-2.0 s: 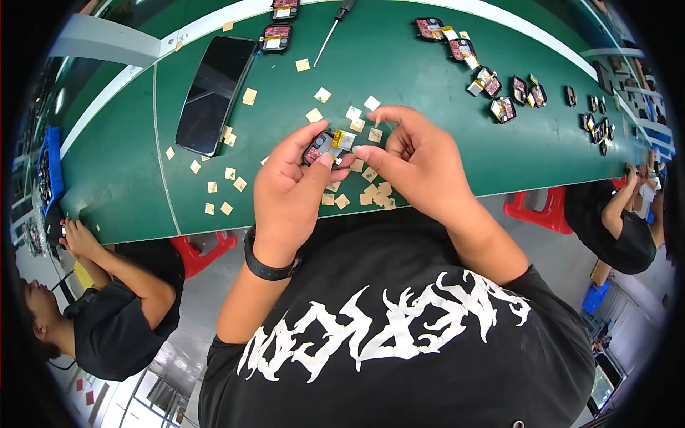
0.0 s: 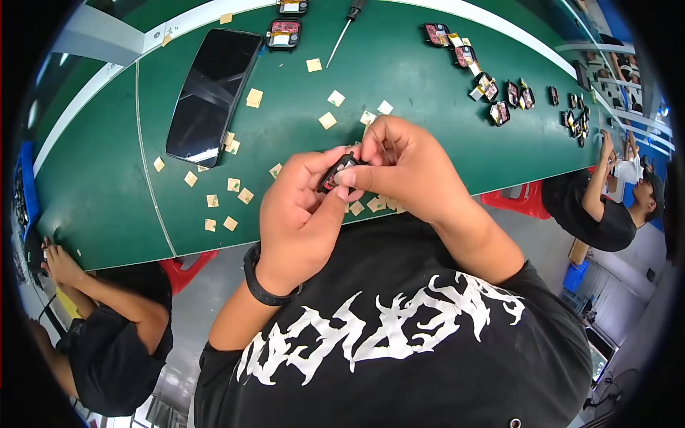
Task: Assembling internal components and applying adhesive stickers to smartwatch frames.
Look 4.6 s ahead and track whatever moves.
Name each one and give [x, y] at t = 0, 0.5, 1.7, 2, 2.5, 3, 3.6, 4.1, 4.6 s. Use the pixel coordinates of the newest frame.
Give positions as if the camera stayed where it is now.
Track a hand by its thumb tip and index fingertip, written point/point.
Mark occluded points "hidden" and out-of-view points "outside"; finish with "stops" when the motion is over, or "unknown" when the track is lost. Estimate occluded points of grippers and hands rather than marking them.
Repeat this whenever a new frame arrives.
black smartwatch case with red board and battery: [338, 174] [361, 206] [453, 221] [421, 235] [390, 262] [411, 266] [423, 264] [413, 265] [403, 271]
metal tweezers: [383, 153] [414, 184] [467, 242] [461, 254] [397, 249] [386, 258] [386, 267] [383, 285] [388, 292]
tan square sticker backing: hidden [397, 181] [439, 239] hidden hidden hidden hidden hidden hidden
left hand: [346, 186]/[346, 154] [354, 218]/[354, 179] [367, 206]/[373, 168] [351, 216]/[363, 177] [345, 235]/[362, 190] [344, 242]/[355, 192] [340, 248]/[349, 196] [345, 260]/[348, 213] [351, 266]/[353, 224]
right hand: [344, 169]/[369, 165] [360, 202]/[394, 215] [443, 254]/[468, 229] [453, 240]/[461, 230] [427, 252]/[427, 232] [410, 257]/[411, 242] [410, 265]/[408, 254] [409, 273]/[403, 270] [413, 280]/[409, 273]

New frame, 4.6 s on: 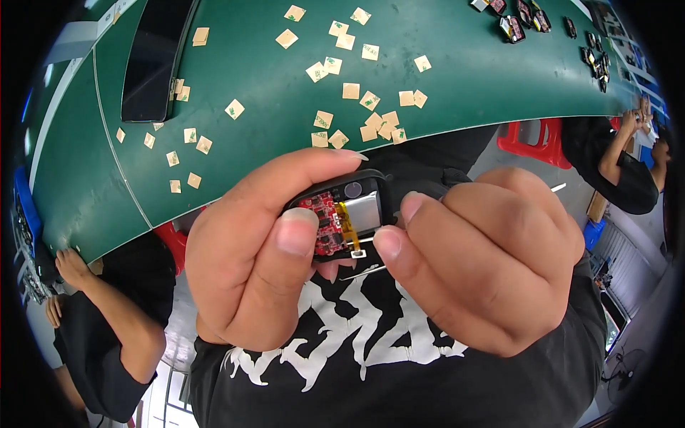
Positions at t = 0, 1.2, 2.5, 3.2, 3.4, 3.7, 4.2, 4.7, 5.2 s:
black smartwatch case with red board and battery: [338, 216] [257, 183] [86, 197] [55, 194] [55, 194] hidden hidden hidden hidden
metal tweezers: [375, 253] [520, 123] hidden [468, 89] [453, 88] [426, 87] [369, 88] [331, 100] [335, 92]
black smartwatch case with red board and battery: [512, 29] [512, 29] [512, 29] [512, 29] [415, 93] [341, 121] [307, 94] [302, 102] [297, 94]
black smartwatch case with red board and battery: outside outside [373, 1] [319, 3] stops
black smartwatch case with red board and battery: [524, 13] [524, 13] [411, 1] [365, 5] stops
left hand: [292, 213]/[319, 155] [283, 182]/[274, 138] [92, 189]/[85, 186] [270, 142]/[268, 115] [332, 124]/[336, 87] [343, 125]/[336, 67] [301, 111]/[298, 66] [300, 112]/[298, 79] [302, 106]/[295, 72]
right hand: [415, 233]/[401, 222] [492, 114]/[497, 92] outside [443, 117]/[459, 62] [413, 114]/[422, 70] [364, 146]/[357, 87] [375, 106]/[370, 87] [375, 118]/[370, 107] [355, 105]/[351, 91]

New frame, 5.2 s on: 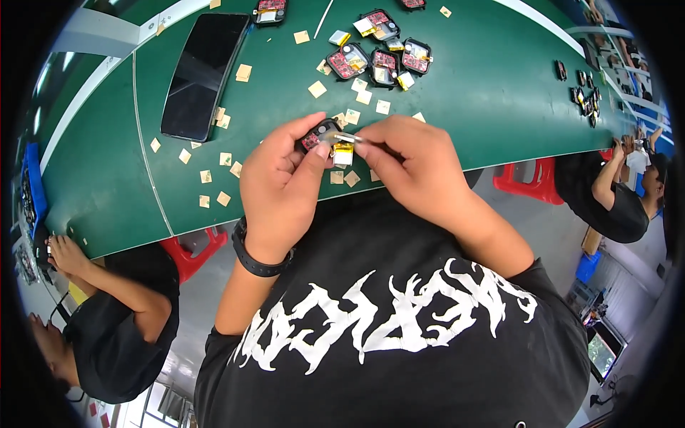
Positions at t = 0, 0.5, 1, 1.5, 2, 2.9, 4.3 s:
metal tweezers: [352, 139] [356, 152] [364, 143] [362, 125] [374, 98] [398, 159] [382, 251]
black smartwatch case with red board and battery: [321, 137] [316, 138] [308, 140] [301, 138] [307, 143] [336, 182] [369, 220]
tan square sticker backing: [330, 138] [332, 150] [348, 131] [339, 114] [353, 79] [373, 147] hidden
left hand: [325, 148]/[321, 117] [325, 149]/[322, 118] [321, 145]/[317, 119] [319, 144]/[313, 118] [317, 148]/[314, 119] [334, 190]/[333, 149] [336, 247]/[357, 183]
right hand: [367, 151]/[365, 139] [354, 162]/[344, 139] [351, 151]/[350, 139] [336, 138]/[338, 135] [337, 128]/[346, 126] [369, 186]/[368, 175] [412, 251]/[411, 231]

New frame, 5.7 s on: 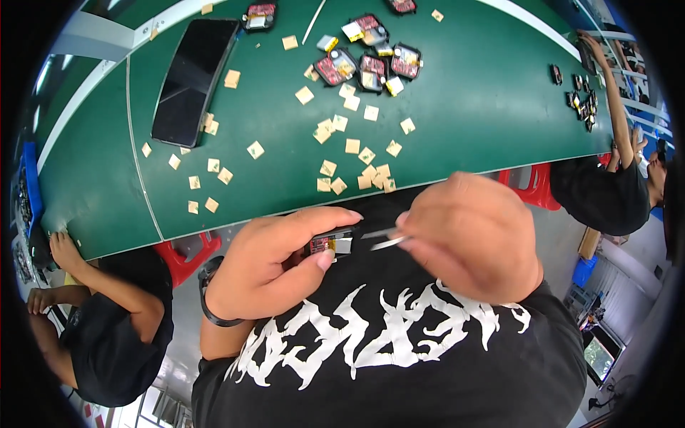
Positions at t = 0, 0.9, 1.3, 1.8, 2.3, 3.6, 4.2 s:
metal tweezers: [387, 238] [329, 119] [322, 157] [331, 131] [335, 145] [350, 152] [353, 164]
black smartwatch case with red board and battery: [332, 245] [91, 192] stops
black smartwatch case with red board and battery: [335, 67] [310, 74] [287, 128] [294, 129] [296, 138] [298, 146] [298, 147]
tan square sticker backing: hidden hidden [303, 125] [306, 124] [308, 143] [333, 163] [334, 170]
left hand: [319, 256]/[343, 215] [103, 181]/[87, 179] [280, 143]/[286, 108] [301, 138]/[294, 107] [297, 145]/[303, 117] [309, 148]/[310, 127] [315, 150]/[318, 129]
right hand: [408, 235]/[415, 222] [352, 102]/[338, 86] [329, 161]/[313, 137] [342, 141]/[349, 137] [338, 155]/[345, 147] [337, 162]/[344, 154] [344, 160]/[338, 146]

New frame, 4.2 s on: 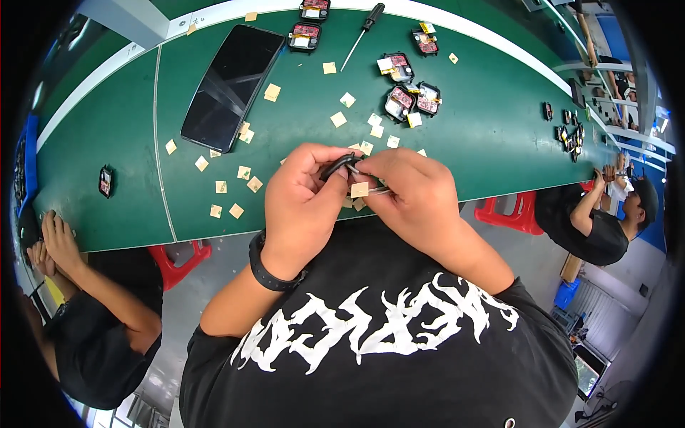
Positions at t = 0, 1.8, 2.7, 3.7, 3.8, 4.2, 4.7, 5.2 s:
metal tweezers: [377, 186] [390, 173] [395, 130] [401, 178] [400, 174] [353, 177] [351, 178] [351, 161]
black smartwatch case with red board and battery: [339, 167] [350, 197] [116, 203] [115, 212] stops
black smartwatch case with red board and battery: [399, 103] [399, 103] [397, 98] [320, 174] [319, 170] [320, 169] [313, 172] [309, 177]
left hand: [343, 170]/[347, 152] [327, 194]/[351, 172] [103, 198]/[98, 196] [315, 176]/[309, 158] [316, 173]/[310, 155] [321, 173]/[316, 144] [309, 173]/[314, 149] [312, 178]/[314, 156]
right hand: [368, 182]/[366, 169] [362, 194]/[364, 187] [401, 133]/[402, 117] [377, 183]/[396, 187] [374, 181]/[395, 189] [354, 187]/[363, 184] [342, 189]/[352, 186] [324, 169]/[325, 152]

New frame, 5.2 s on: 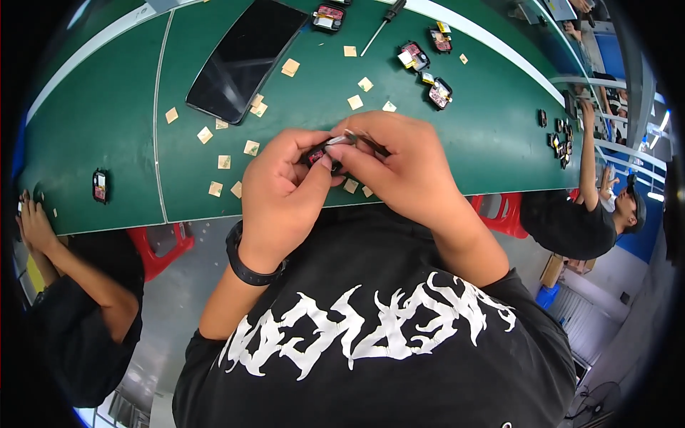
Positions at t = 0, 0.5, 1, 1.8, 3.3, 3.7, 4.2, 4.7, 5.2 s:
metal tweezers: [369, 143] [371, 160] [368, 148] hidden hidden [364, 193] [345, 176] [342, 176] [470, 110]
black smartwatch case with red board and battery: [324, 156] [317, 149] [316, 146] [305, 144] [323, 149] [330, 155] [336, 157] [342, 159] [212, 185]
tan square sticker backing: [345, 148] [352, 139] [350, 129] hidden [391, 176] hidden hidden hidden hidden
left hand: [326, 158]/[329, 136] [312, 155]/[312, 133] [314, 160]/[318, 132] [295, 149]/[305, 122] [312, 167]/[323, 119] [313, 171]/[328, 126] [309, 171]/[335, 135] [313, 174]/[347, 141] [211, 201]/[193, 155]
right hand: [341, 149]/[343, 131] [343, 167]/[349, 162] [335, 151]/[336, 154] [341, 114]/[345, 135] [387, 187]/[384, 174] [389, 198]/[378, 178] [375, 188]/[366, 164] [374, 187]/[362, 166] [436, 120]/[451, 100]

